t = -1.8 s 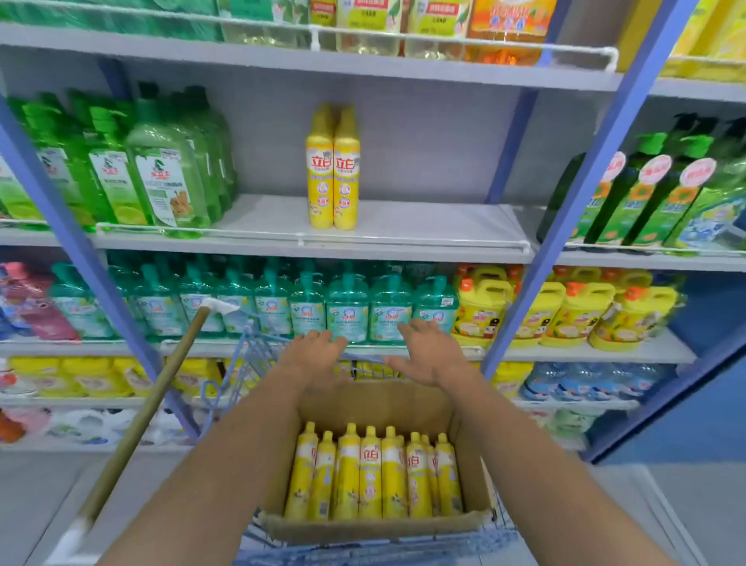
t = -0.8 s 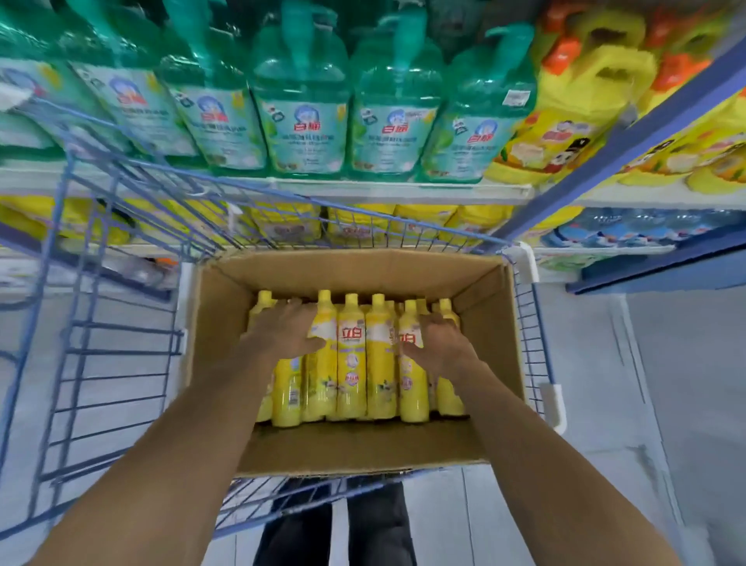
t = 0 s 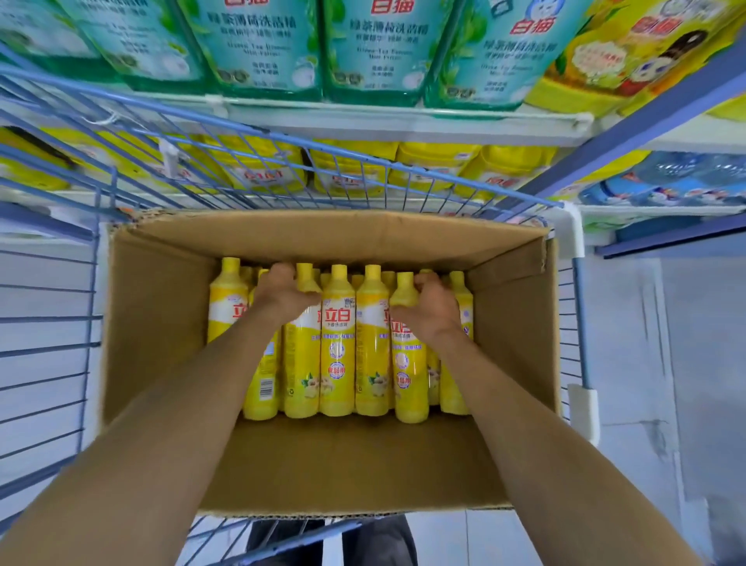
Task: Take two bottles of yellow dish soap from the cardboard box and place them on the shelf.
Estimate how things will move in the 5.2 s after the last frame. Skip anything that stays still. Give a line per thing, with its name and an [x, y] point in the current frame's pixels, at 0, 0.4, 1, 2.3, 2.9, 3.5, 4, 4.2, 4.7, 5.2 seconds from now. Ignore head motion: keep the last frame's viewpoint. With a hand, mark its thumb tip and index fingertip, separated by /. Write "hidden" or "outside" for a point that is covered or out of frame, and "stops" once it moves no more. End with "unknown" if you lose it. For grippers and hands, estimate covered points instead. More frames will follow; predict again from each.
left hand: [324, 296]/[307, 290] [329, 326]/[315, 294] unknown
right hand: [392, 311]/[410, 290] [374, 328]/[401, 305] unknown

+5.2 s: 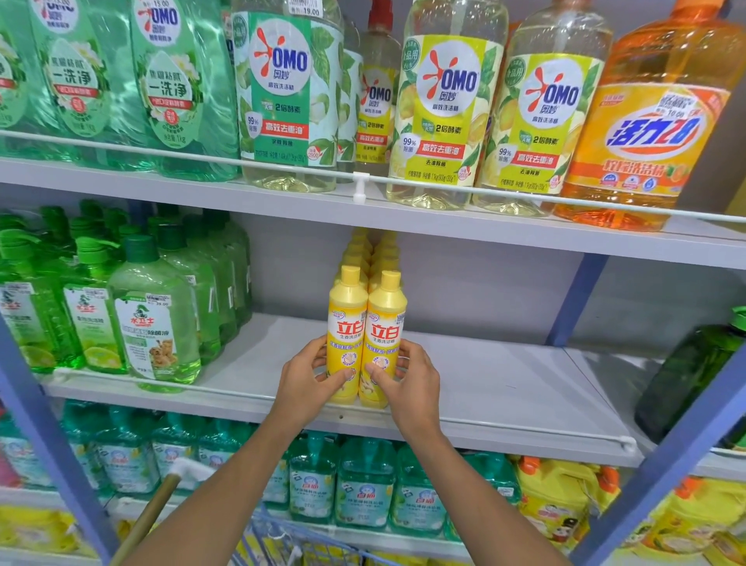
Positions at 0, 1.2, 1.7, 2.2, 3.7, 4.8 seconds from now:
yellow dish soap bottle: hidden hidden outside outside outside [453, 337]
yellow dish soap bottle: hidden hidden outside outside outside [499, 348]
left hand: [354, 372]/[339, 338] [334, 534]/[325, 457] outside outside outside [482, 328]/[455, 300]
right hand: [368, 364]/[393, 342] [350, 503]/[380, 435] outside outside outside [472, 316]/[497, 293]

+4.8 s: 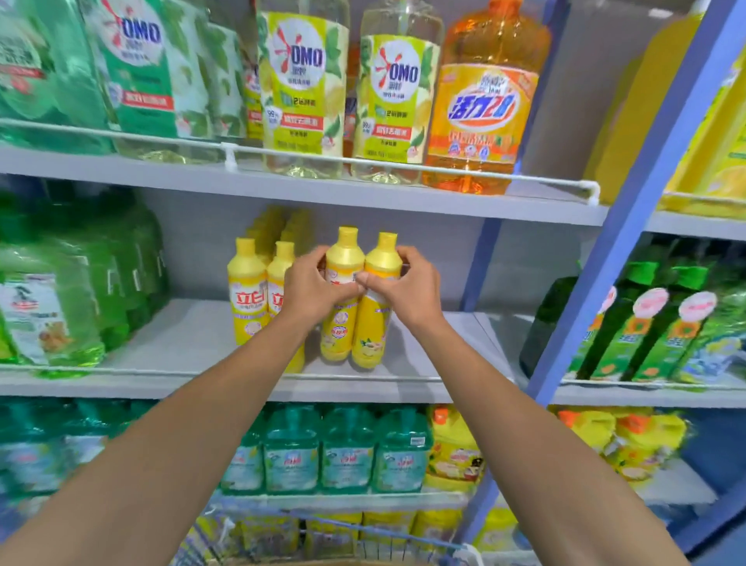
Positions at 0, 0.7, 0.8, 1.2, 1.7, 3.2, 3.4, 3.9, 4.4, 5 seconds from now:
yellow dish soap bottle: [340, 296] [350, 305] [350, 305] [349, 304] [350, 297] [347, 264] stops
yellow dish soap bottle: [375, 301] [383, 309] [383, 310] [383, 304] [381, 300] [373, 265] stops
left hand: [367, 287]/[346, 265] [365, 334]/[349, 295] [360, 341]/[345, 305] [363, 343]/[340, 316] [365, 335]/[342, 319] [359, 306]/[339, 296] [359, 305]/[338, 296] [356, 310]/[339, 298] [377, 353]/[356, 329] [328, 556]/[305, 499]
right hand: [358, 277]/[385, 257] [368, 339]/[383, 311] [376, 352]/[386, 322] [363, 339]/[388, 324] [363, 344]/[385, 338] [358, 310]/[373, 299] [358, 310]/[373, 298] [363, 312]/[375, 304] [383, 343]/[397, 317] [367, 536]/[390, 468]

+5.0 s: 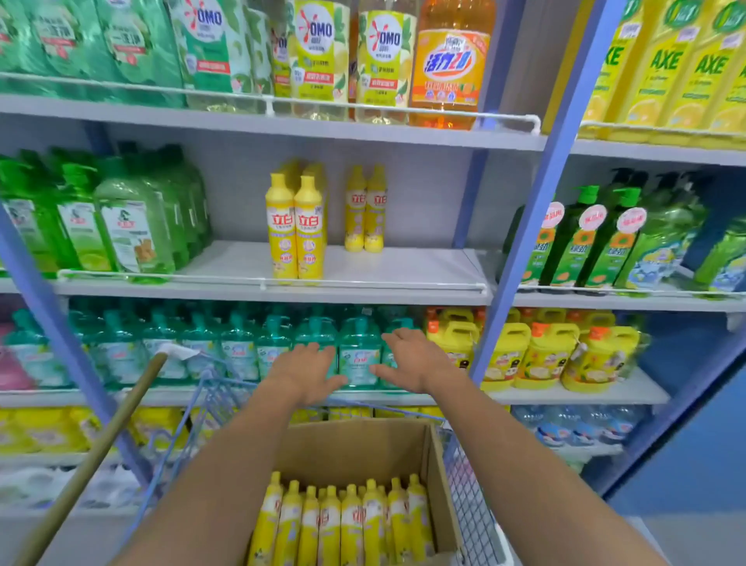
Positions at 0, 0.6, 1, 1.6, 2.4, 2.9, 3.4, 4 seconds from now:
yellow dish soap bottle: [330, 529] [330, 529] [330, 529] [330, 529] [327, 528] [327, 404] [336, 257] [361, 218]
yellow dish soap bottle: [374, 525] [374, 525] [374, 525] [374, 525] [366, 528] [363, 407] [371, 260] [387, 224]
left hand: [346, 375]/[329, 351] [314, 487]/[299, 469] [338, 493]/[326, 480] [339, 508]/[332, 492] [346, 501]/[330, 497] [347, 379]/[336, 362] [360, 237]/[344, 222] [382, 201]/[361, 193]
right hand: [372, 364]/[388, 333] [362, 470]/[377, 451] [365, 485]/[380, 471] [362, 502]/[372, 481] [350, 518]/[361, 495] [350, 395]/[362, 373] [364, 255]/[369, 224] [379, 222]/[384, 200]

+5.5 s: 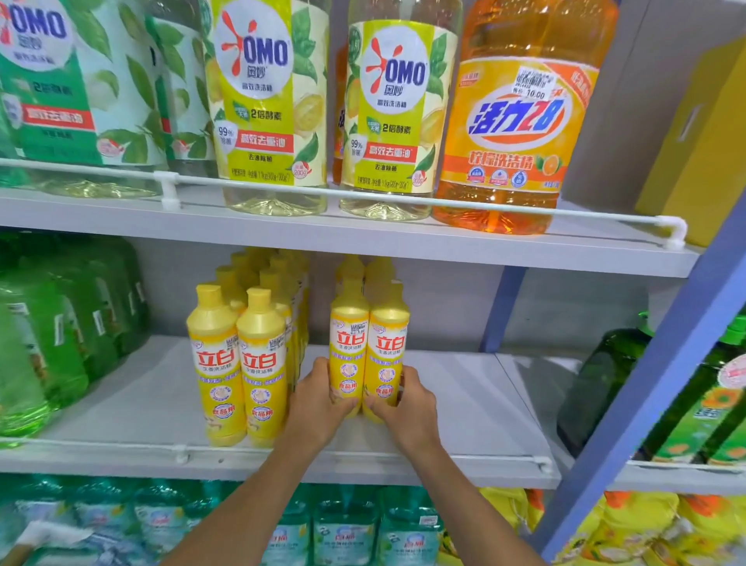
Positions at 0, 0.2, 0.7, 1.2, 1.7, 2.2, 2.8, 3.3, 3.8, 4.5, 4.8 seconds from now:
yellow dish soap bottle: [347, 347] [347, 330] [347, 317] [347, 317] [348, 318] [349, 285] stops
yellow dish soap bottle: [385, 351] [381, 334] [379, 321] [379, 321] [379, 321] [382, 289] stops
left hand: [359, 396]/[340, 368] [360, 376]/[340, 356] [359, 360]/[338, 346] [360, 361]/[338, 347] [362, 377]/[347, 361] [351, 496]/[339, 433] outside outside outside outside outside
right hand: [361, 395]/[386, 374] [360, 375]/[384, 360] [358, 363]/[381, 350] [359, 363]/[381, 350] [364, 371]/[387, 353] [363, 492]/[393, 424] outside outside outside outside outside

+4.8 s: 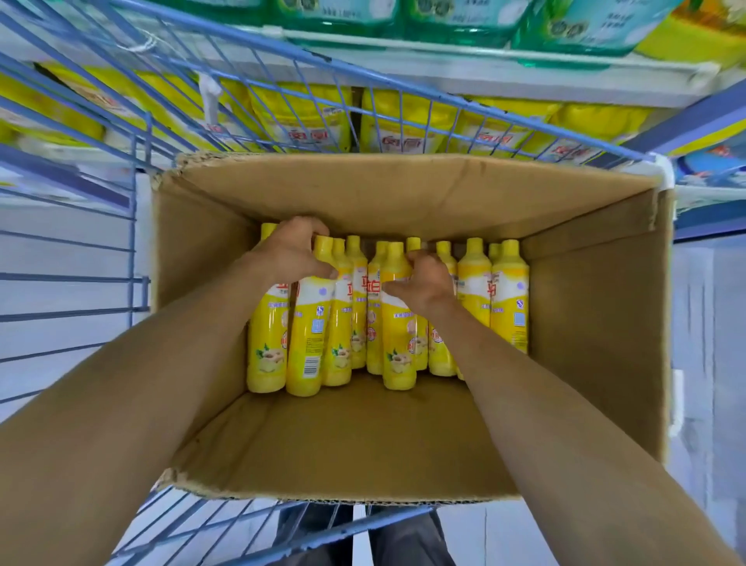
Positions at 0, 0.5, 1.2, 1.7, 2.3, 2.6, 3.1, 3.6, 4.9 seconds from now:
yellow dish soap bottle: [311, 319] [324, 342] hidden hidden hidden hidden hidden hidden hidden
yellow dish soap bottle: [397, 317] [410, 341] hidden hidden hidden hidden hidden hidden hidden
left hand: [336, 279]/[326, 242] [352, 305]/[335, 270] unknown
right hand: [384, 286]/[407, 264] [386, 319]/[411, 294] unknown

